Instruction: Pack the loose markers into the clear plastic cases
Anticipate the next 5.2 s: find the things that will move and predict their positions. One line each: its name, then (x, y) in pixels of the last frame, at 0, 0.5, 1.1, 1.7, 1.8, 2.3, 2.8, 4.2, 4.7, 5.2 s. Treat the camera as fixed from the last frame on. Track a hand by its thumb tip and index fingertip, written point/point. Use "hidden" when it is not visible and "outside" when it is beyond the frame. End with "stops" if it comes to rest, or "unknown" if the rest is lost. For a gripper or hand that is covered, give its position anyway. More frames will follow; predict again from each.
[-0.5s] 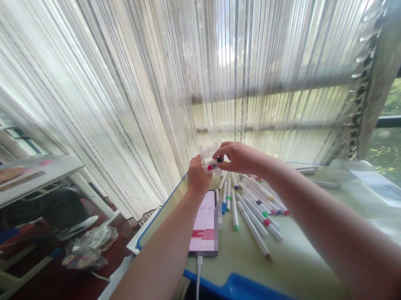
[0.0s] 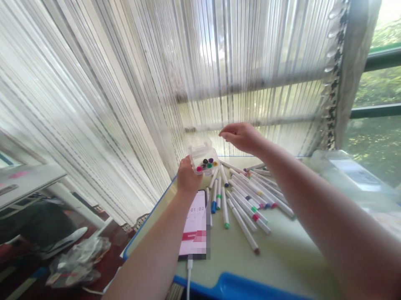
clear plastic marker case with car label: (204, 160) (204, 160) (204, 160) (204, 161) (204, 161) (204, 161) (205, 161) (204, 158) (208, 157) (222, 167)
white marker with black cap: (206, 162) (206, 162) (207, 163) (207, 164) (207, 164) (207, 163) (208, 162) (207, 161) (210, 156) (226, 172)
white marker with pink cap: hidden hidden hidden (234, 163) (233, 157) (230, 137) (214, 140) (201, 164) (204, 161) (219, 172)
left hand: (199, 168)/(198, 161) (199, 169)/(199, 162) (199, 169)/(200, 162) (198, 168)/(200, 162) (199, 169)/(200, 163) (200, 169)/(199, 163) (200, 168)/(198, 162) (201, 168)/(200, 161) (213, 169)/(208, 158) (215, 172)/(214, 162)
right hand: (222, 135)/(219, 138) (246, 172)/(241, 170) (246, 175)/(246, 176) (237, 165)/(241, 170) (237, 155)/(242, 165) (240, 106)/(234, 113) (220, 121)/(220, 126) (238, 104)/(232, 106) (277, 109)/(269, 102) (267, 175)/(263, 167)

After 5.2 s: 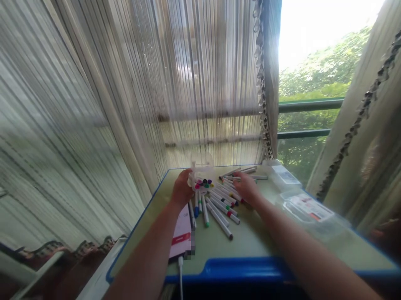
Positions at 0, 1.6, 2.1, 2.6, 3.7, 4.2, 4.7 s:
white marker with black cap: (205, 181) (203, 178) (203, 179) (205, 181) (200, 173) (200, 173) (205, 178)
white marker with pink cap: (199, 182) (198, 179) (198, 179) (200, 181) (195, 175) (195, 175) (200, 179)
white marker with green cap: hidden hidden (255, 167) (231, 173) (236, 172) (232, 169) (224, 179)
right hand: (235, 180)/(233, 174) (252, 183)/(249, 181) (251, 165)/(246, 168) (231, 170)/(225, 171) (233, 172)/(237, 170) (236, 174)/(239, 166) (229, 184)/(234, 189)

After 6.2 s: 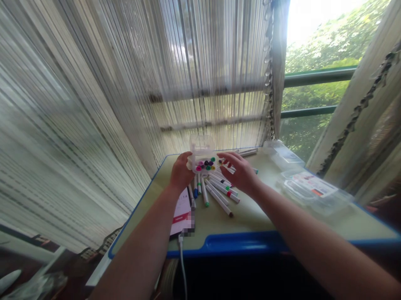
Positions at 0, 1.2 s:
white marker with green cap: (212, 159) (238, 152)
right hand: (222, 167)/(215, 157) (258, 151)/(258, 146)

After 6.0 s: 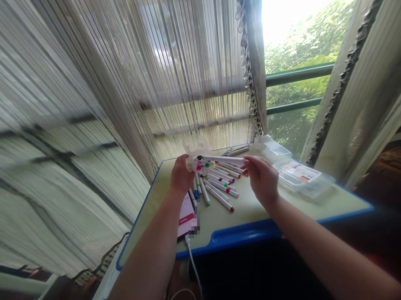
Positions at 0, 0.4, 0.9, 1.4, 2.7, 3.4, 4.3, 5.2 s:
clear plastic marker case with car label: (199, 159) (202, 161) (208, 162) (201, 161) (192, 151) (215, 165) (220, 169) (223, 167)
white marker with black cap: hidden hidden (213, 165) (204, 164) (197, 155) (218, 166) (222, 172) (225, 169)
white marker with pink cap: hidden (203, 166) (207, 167) (198, 166) (191, 159) (212, 168) (216, 174) (219, 171)
white marker with green cap: (224, 159) (229, 161) (221, 161) (210, 158) (202, 149) (225, 161) (231, 168) (233, 165)
left hand: (194, 168)/(191, 157) (194, 169)/(194, 158) (199, 169)/(197, 158) (199, 167)/(195, 160) (195, 163)/(188, 156) (206, 171)/(203, 157) (218, 181)/(213, 155) (210, 175)/(213, 158)
right hand: (247, 163)/(243, 159) (239, 167)/(242, 159) (231, 171)/(226, 162) (230, 184)/(231, 188) (232, 178)/(234, 182) (224, 182)/(226, 165) (225, 181)/(224, 160) (229, 179)/(229, 160)

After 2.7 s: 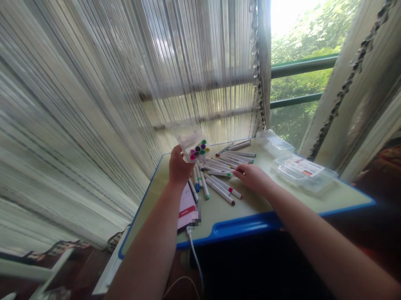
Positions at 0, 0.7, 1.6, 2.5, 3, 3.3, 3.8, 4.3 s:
clear plastic marker case with car label: (194, 144) (217, 158) (222, 162) (224, 161) (220, 159) (188, 140) (188, 149) (182, 147)
white marker with black cap: (198, 148) (219, 160) (223, 165) (227, 162) (223, 163) (192, 140) hidden hidden
white marker with pink cap: (192, 152) (213, 161) (217, 167) (221, 164) (216, 166) (187, 144) hidden hidden
white marker with green cap: (203, 142) (227, 155) (232, 161) (235, 158) (230, 159) (197, 132) hidden hidden
left hand: (196, 156)/(189, 148) (207, 165)/(204, 150) (220, 174)/(215, 148) (211, 169)/(214, 151) (203, 165)/(209, 149) (198, 154)/(185, 140) (189, 151)/(170, 143) (184, 148)/(178, 144)
right hand: (233, 172)/(235, 176) (226, 175)/(227, 158) (226, 175)/(225, 153) (230, 172)/(231, 153) (241, 163)/(233, 157) (247, 160)/(243, 159) (242, 163)/(239, 164) (237, 166)/(233, 165)

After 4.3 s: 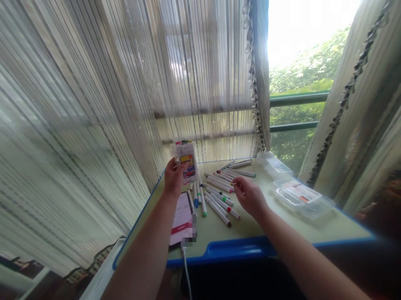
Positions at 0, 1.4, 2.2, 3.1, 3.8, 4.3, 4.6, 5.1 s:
clear plastic marker case with car label: (187, 163) (195, 171) (218, 182) (211, 191) (202, 183) (207, 175) (211, 177) (211, 172)
white marker with pink cap: hidden (189, 159) (210, 175) hidden hidden hidden hidden hidden
left hand: (189, 164)/(183, 160) (195, 176)/(194, 162) (215, 197)/(216, 163) (212, 183)/(203, 159) (203, 174)/(187, 157) (212, 188)/(193, 159) (215, 194)/(205, 177) (213, 186)/(208, 173)
right hand: (236, 185)/(233, 185) (228, 196)/(223, 197) (219, 199)/(223, 176) unknown

